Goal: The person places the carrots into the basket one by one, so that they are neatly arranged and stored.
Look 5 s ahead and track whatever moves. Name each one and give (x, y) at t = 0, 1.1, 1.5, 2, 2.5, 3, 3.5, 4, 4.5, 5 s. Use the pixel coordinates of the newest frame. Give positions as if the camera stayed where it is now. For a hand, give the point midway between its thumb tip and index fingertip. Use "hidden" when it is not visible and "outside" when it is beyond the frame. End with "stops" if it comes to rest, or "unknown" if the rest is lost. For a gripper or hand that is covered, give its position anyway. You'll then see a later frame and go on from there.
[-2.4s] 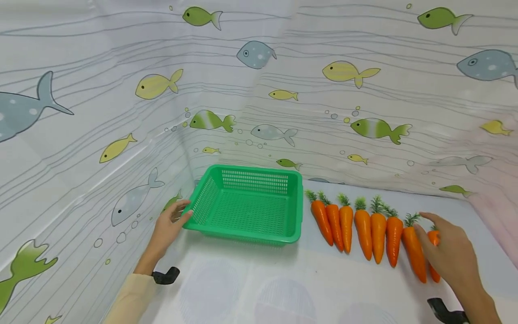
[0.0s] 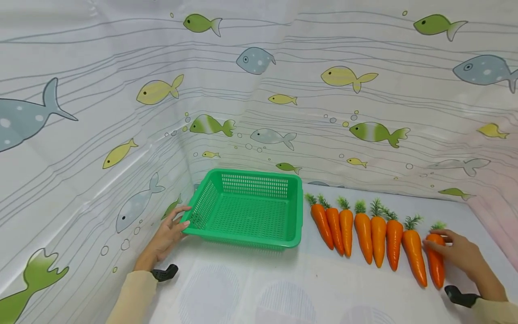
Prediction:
orange toy carrot: (436, 258) (430, 239) (412, 233) (389, 226) (363, 219) (337, 213) (314, 210) (288, 209) (261, 207) (239, 205)
right hand: (428, 240) (433, 219) (413, 213) (389, 207) (363, 199) (336, 194) (310, 191) (282, 189) (256, 188) (234, 189)

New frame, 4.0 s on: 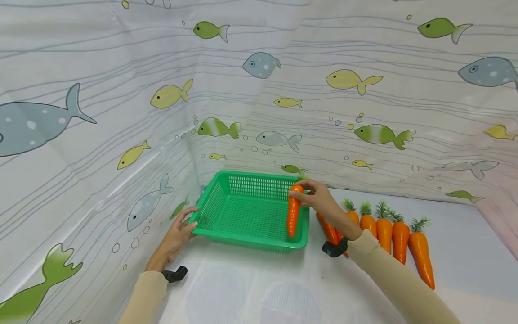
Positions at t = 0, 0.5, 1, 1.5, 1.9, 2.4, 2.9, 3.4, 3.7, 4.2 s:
orange toy carrot: (294, 210) (267, 208) (246, 206) (236, 208) (234, 212) (234, 213) (223, 214) stops
right hand: (288, 190) (262, 189) (240, 190) (232, 194) (228, 198) (228, 202) (226, 205) (229, 193) (242, 182) (286, 175)

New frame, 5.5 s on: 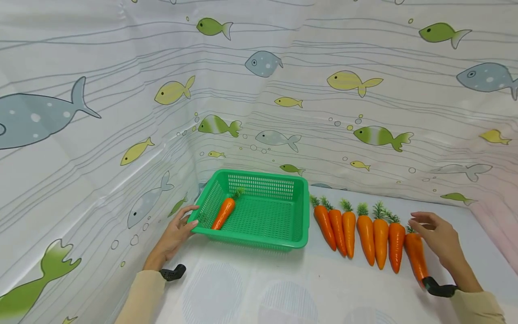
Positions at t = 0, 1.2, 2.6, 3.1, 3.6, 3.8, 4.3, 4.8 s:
orange toy carrot: (417, 257) (419, 260) (413, 238) (396, 231) (380, 226) (372, 223) (355, 217) (338, 214)
right hand: (409, 219) (407, 238) (414, 218) (397, 210) (378, 205) (371, 202) (352, 197) (333, 195)

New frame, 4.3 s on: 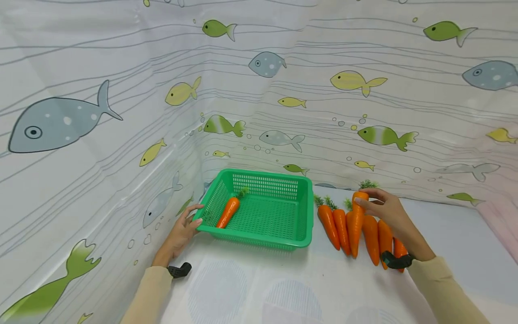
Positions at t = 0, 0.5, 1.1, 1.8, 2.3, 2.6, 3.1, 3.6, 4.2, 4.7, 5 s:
orange toy carrot: (357, 216) (340, 213) (316, 208) (286, 204) (270, 203) (260, 203) (249, 204) (242, 208) (238, 213) stops
right hand: (355, 197) (337, 194) (312, 189) (281, 186) (266, 185) (256, 186) (245, 189) (239, 195) (236, 204) (240, 202) (246, 195)

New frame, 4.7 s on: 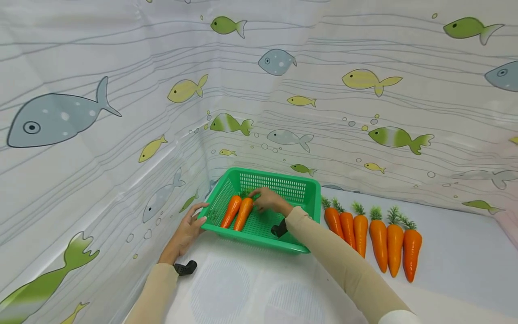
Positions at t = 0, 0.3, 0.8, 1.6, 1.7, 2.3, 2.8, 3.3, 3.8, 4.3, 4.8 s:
orange toy carrot: (411, 253) (411, 253) (411, 253) (411, 253) (411, 253) (411, 253) (411, 253) (411, 253) (424, 257) (422, 256) (425, 252)
right hand: (246, 202) (252, 195) (273, 188) (334, 197) (341, 200) (380, 215) (407, 222) (412, 233) (409, 235) (407, 234) (415, 232)

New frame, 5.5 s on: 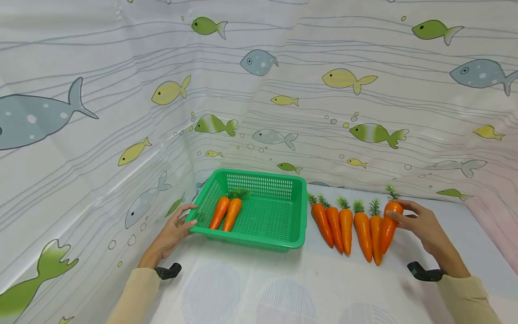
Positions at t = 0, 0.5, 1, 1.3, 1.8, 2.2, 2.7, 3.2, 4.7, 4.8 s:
orange toy carrot: (388, 227) (371, 220) (355, 217) (345, 216) (327, 212) (314, 209) (298, 205) (281, 204) (251, 212) (250, 213)
right hand: (390, 207) (375, 200) (358, 195) (345, 192) (326, 191) (310, 188) (294, 183) (275, 183) (244, 199) (244, 200)

